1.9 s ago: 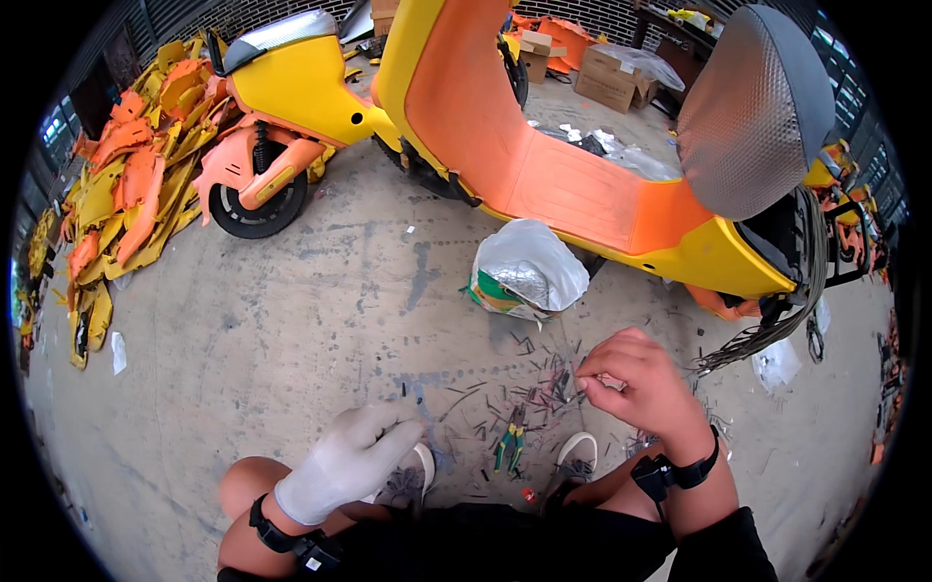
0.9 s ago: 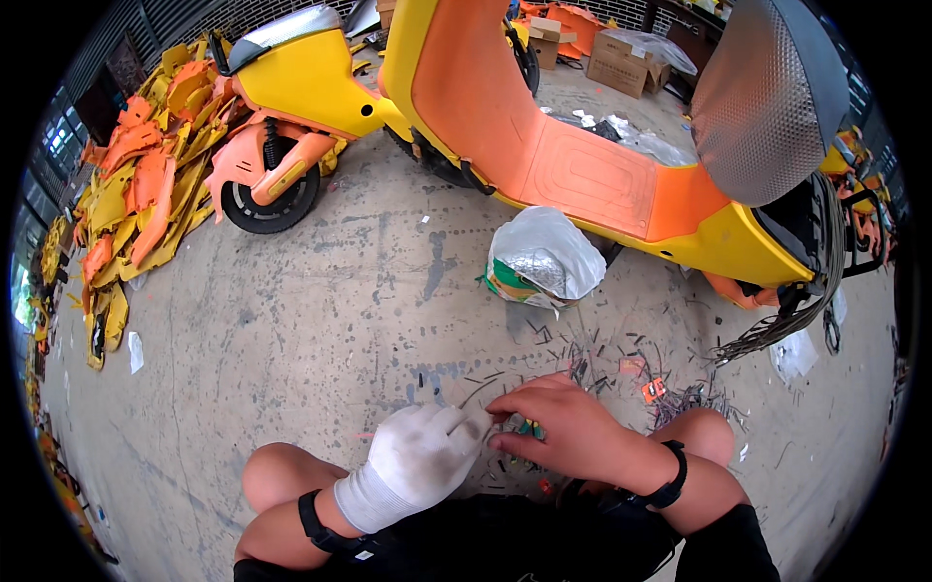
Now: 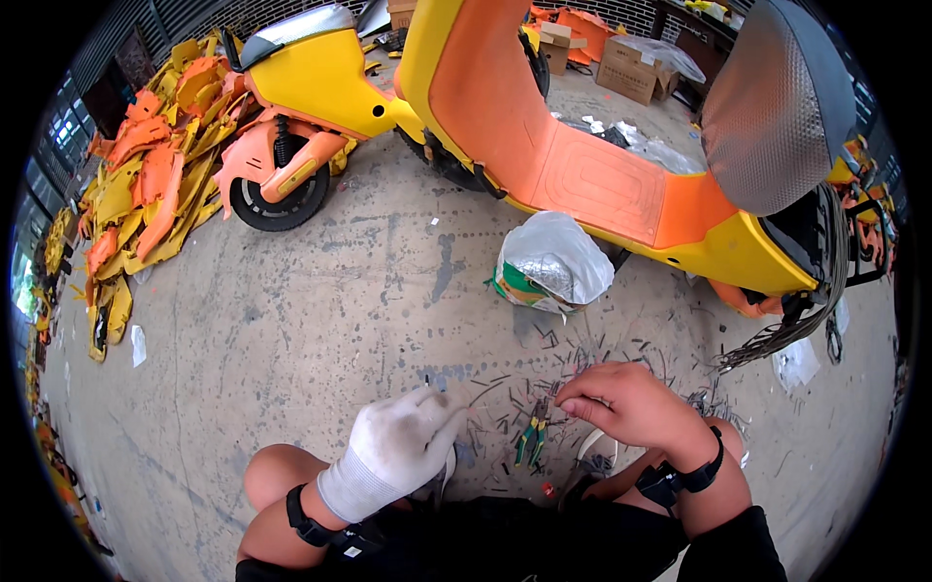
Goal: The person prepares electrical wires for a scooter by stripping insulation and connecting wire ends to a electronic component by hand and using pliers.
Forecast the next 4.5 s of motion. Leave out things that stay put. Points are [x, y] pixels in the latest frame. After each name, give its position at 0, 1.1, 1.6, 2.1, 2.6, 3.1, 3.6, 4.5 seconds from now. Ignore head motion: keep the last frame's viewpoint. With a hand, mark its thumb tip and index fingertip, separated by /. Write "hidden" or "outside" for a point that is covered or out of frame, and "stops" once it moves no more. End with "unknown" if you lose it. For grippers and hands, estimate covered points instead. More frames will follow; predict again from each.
thin pink wire: hidden [499, 431] [493, 384] [503, 344] [480, 389] [432, 369] [455, 377] [431, 366]
left hand: [452, 420]/[457, 409] [486, 440]/[491, 427] [427, 395]/[427, 385] [421, 378]/[435, 377] [475, 405]/[489, 393] [461, 397]/[478, 395] [482, 405]/[502, 407] [454, 395]/[476, 396]
right hand: [568, 411]/[564, 403] [517, 439]/[513, 429] [553, 392]/[550, 383] [574, 370]/[572, 366] [526, 413]/[525, 402] [518, 424]/[514, 409] [506, 425]/[504, 413] [514, 433]/[510, 424]

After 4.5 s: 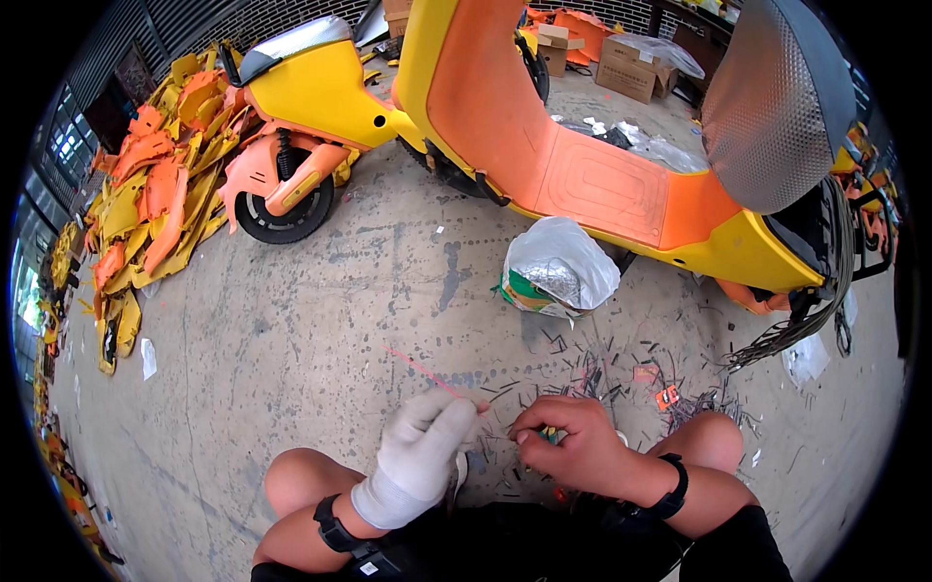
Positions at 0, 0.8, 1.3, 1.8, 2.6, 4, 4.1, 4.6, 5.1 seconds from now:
thin pink wire: [437, 378] [312, 329] [287, 305] hidden hidden hidden hidden hidden hidden
thin silvery wire strands: hidden [443, 391] [443, 381] [443, 372] [531, 430] [530, 442] [529, 443] [525, 444] hidden
left hand: [460, 407]/[482, 407] [328, 343]/[354, 356] [317, 319]/[340, 322] [431, 380]/[449, 386] [505, 452]/[511, 436] [516, 454]/[525, 446] [516, 455]/[523, 446] [515, 453]/[508, 454] [498, 453]/[499, 455]
right hand: [521, 442]/[516, 434] [536, 436]/[529, 429] [550, 415]/[548, 407] [583, 389]/[586, 350] [561, 427]/[554, 414] [539, 450]/[538, 438] [540, 451]/[537, 440] [541, 454]/[536, 443] [525, 455]/[521, 439]

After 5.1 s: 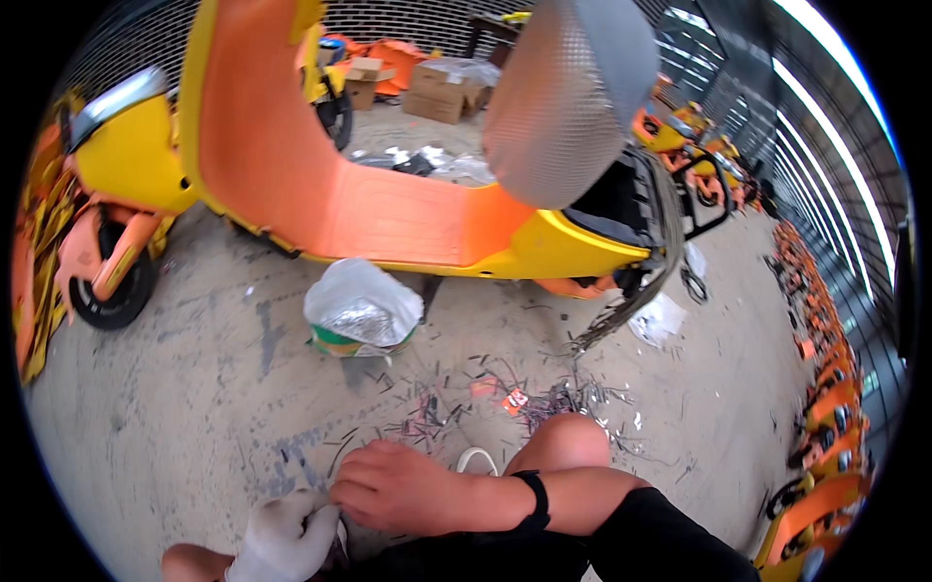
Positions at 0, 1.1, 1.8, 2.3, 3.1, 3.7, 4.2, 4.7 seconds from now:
thin silvery wire strands: hidden [358, 516] [324, 485] [355, 493] [347, 494] [353, 503] [359, 505] [360, 496]
left hand: [327, 512]/[331, 513] [347, 525]/[358, 518] [312, 496]/[318, 487] [342, 505]/[347, 496] [340, 503]/[344, 497] [344, 513]/[348, 508] [346, 516]/[351, 512] [329, 512]/[340, 506]
right hand: [355, 508]/[343, 495] [378, 520]/[370, 512] [392, 446]/[386, 423] [381, 493]/[366, 482] [376, 501]/[356, 487] [373, 510]/[365, 501] [379, 506]/[375, 500] [401, 485]/[401, 481]

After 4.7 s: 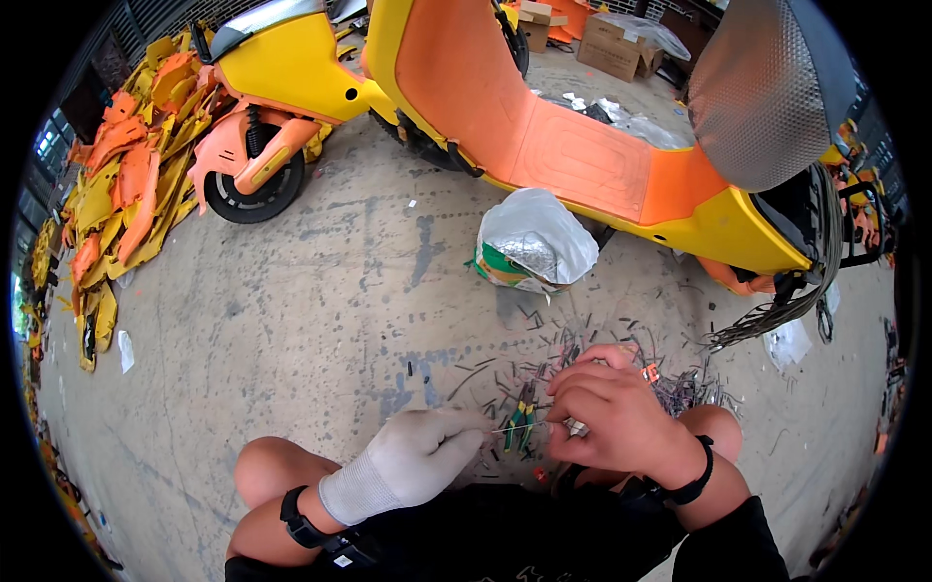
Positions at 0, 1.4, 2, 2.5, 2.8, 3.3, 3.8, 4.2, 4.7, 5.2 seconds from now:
thin silvery wire strands: [515, 428] [490, 410] [497, 428] [506, 424] [489, 430] [503, 424] [483, 393] [506, 386] [486, 408] [492, 407]
left hand: [476, 438]/[487, 434] [472, 420]/[476, 411] [481, 443]/[489, 431] [469, 438]/[483, 441] [471, 429]/[483, 427] [477, 426]/[486, 423] [466, 407]/[457, 405] [482, 394]/[502, 391] [461, 400]/[469, 425] [469, 445]/[471, 427]
right hand: [560, 425]/[568, 420] [522, 436]/[514, 404] [517, 439]/[514, 433] [549, 424]/[543, 417] [541, 427]/[537, 413] [540, 430]/[534, 423] [581, 352]/[584, 351] [549, 372]/[556, 375] [503, 427]/[500, 418] [517, 441]/[529, 438]

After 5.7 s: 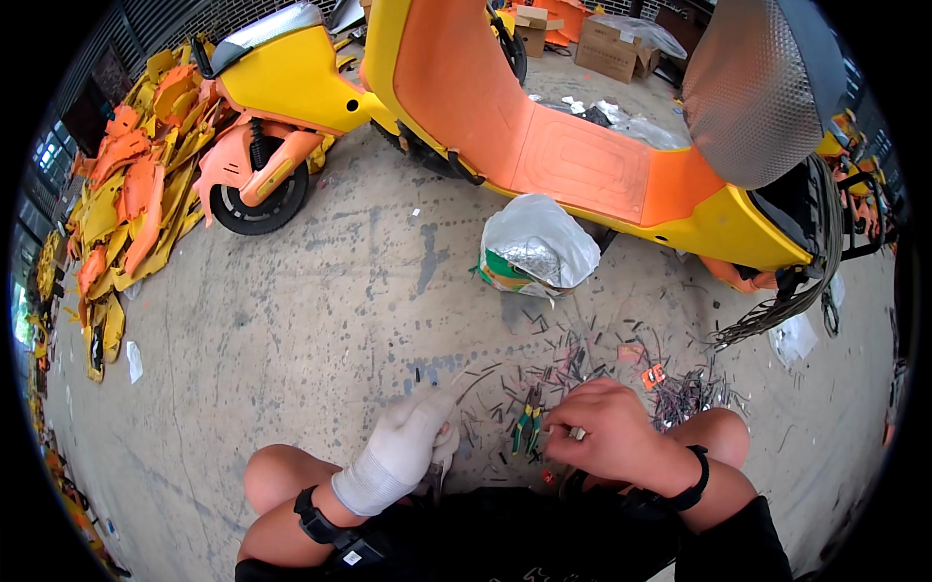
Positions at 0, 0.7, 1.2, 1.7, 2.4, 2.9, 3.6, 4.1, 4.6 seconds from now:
thin silvery wire strands: [466, 387] [456, 366] [506, 411] [480, 390] [492, 406] [509, 404] [502, 404] [503, 375] [553, 293]
left hand: [448, 402]/[438, 434] [444, 382]/[438, 409] [497, 437]/[499, 430] [455, 392]/[456, 419] [451, 390]/[467, 408] [489, 404]/[483, 382] [472, 406]/[479, 413] [457, 380]/[462, 392] [431, 331]/[424, 300]
right hand: [558, 435]/[558, 429] [612, 364]/[619, 323] [537, 428]/[523, 415] [497, 422]/[493, 419] [517, 422]/[516, 427] [523, 408]/[527, 407] [536, 412]/[535, 411] [548, 374]/[547, 386] [591, 265]/[587, 279]

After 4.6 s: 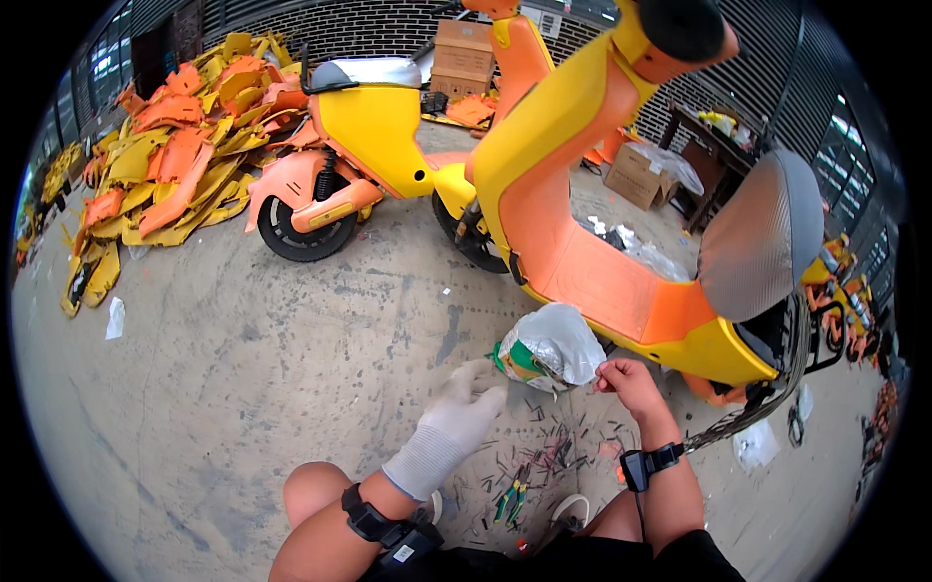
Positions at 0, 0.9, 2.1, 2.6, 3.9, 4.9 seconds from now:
left hand: [500, 392]/[485, 369] [465, 361]/[463, 350] [554, 363]/[554, 352] [593, 514]/[587, 488] [574, 415]/[572, 407] [657, 446]/[651, 443]
right hand: [603, 365]/[597, 375] [553, 429]/[557, 423] outside outside [633, 522]/[633, 523] [737, 415]/[727, 426]

